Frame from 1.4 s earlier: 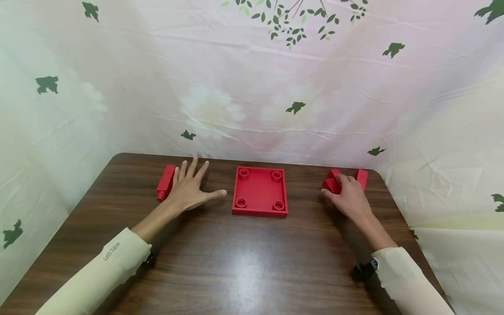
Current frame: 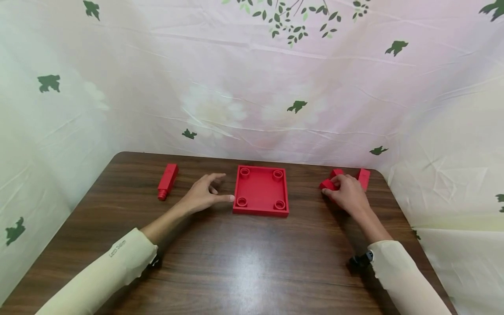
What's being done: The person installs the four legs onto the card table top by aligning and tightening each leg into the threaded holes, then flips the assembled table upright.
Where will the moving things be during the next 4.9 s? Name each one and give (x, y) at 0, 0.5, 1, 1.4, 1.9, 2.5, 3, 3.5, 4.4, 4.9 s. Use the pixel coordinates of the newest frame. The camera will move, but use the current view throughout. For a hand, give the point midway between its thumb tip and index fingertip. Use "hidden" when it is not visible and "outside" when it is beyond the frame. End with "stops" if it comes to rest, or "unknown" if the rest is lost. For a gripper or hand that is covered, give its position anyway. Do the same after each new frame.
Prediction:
red table leg: (329, 188) (325, 193) (323, 193) (325, 191) (317, 182) (303, 173) (296, 161) (286, 154) (264, 155) (251, 154)
left hand: (232, 187) (238, 192) (243, 196) stops
right hand: (333, 187) (325, 187) (321, 185) (318, 178) (318, 167) (309, 157) (303, 146) (292, 139) (270, 142) (258, 141)

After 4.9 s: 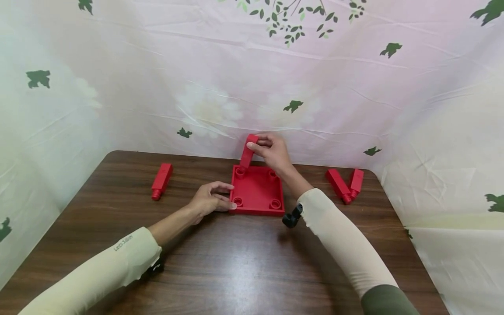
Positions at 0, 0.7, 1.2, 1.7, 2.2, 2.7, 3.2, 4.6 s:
red table leg: (247, 153) (241, 159) stops
right hand: (254, 141) (241, 146) (241, 145) (238, 149) (241, 148) stops

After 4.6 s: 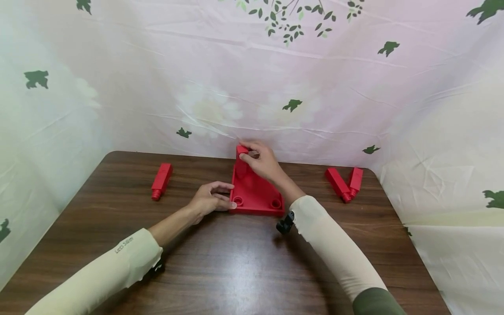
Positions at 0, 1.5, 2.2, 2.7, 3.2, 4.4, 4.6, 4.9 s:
right hand: (242, 149) (242, 149) (244, 153) (244, 153) (250, 155) (301, 167) (310, 170) (325, 169)

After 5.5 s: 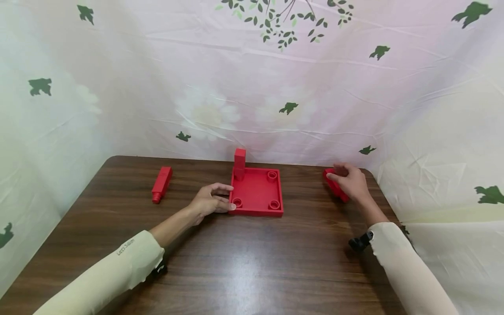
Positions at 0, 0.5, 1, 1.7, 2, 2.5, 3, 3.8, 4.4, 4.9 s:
red table leg: (335, 185) (327, 183) (321, 180) (322, 177) (319, 181) (310, 182) (301, 177) (287, 167) (285, 160) (277, 160)
right hand: (336, 170) (328, 173) (320, 173) (319, 172) (316, 169) (309, 167) (303, 161) (292, 153) (291, 146) (284, 148)

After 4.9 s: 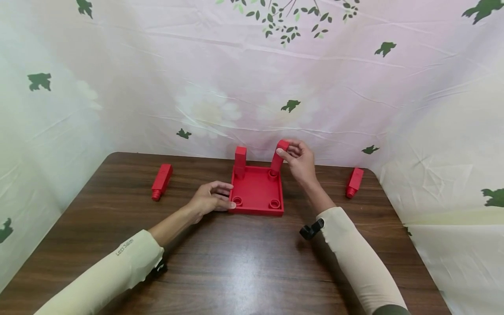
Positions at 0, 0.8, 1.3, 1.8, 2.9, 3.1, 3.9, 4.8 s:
right hand: (285, 146) (276, 150) (281, 150) stops

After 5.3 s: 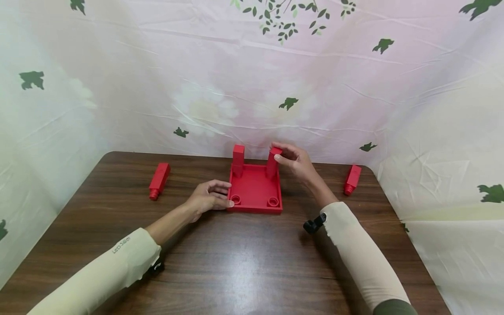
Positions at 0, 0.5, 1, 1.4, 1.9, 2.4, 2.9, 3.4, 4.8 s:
red table leg: (352, 179) (352, 179) (352, 179) (352, 179) (352, 179) (352, 179) (352, 179) (352, 179) (335, 175)
right hand: (277, 150) (276, 152) (276, 152) (276, 152) (288, 155) (307, 160) (324, 166) (341, 170) (335, 175)

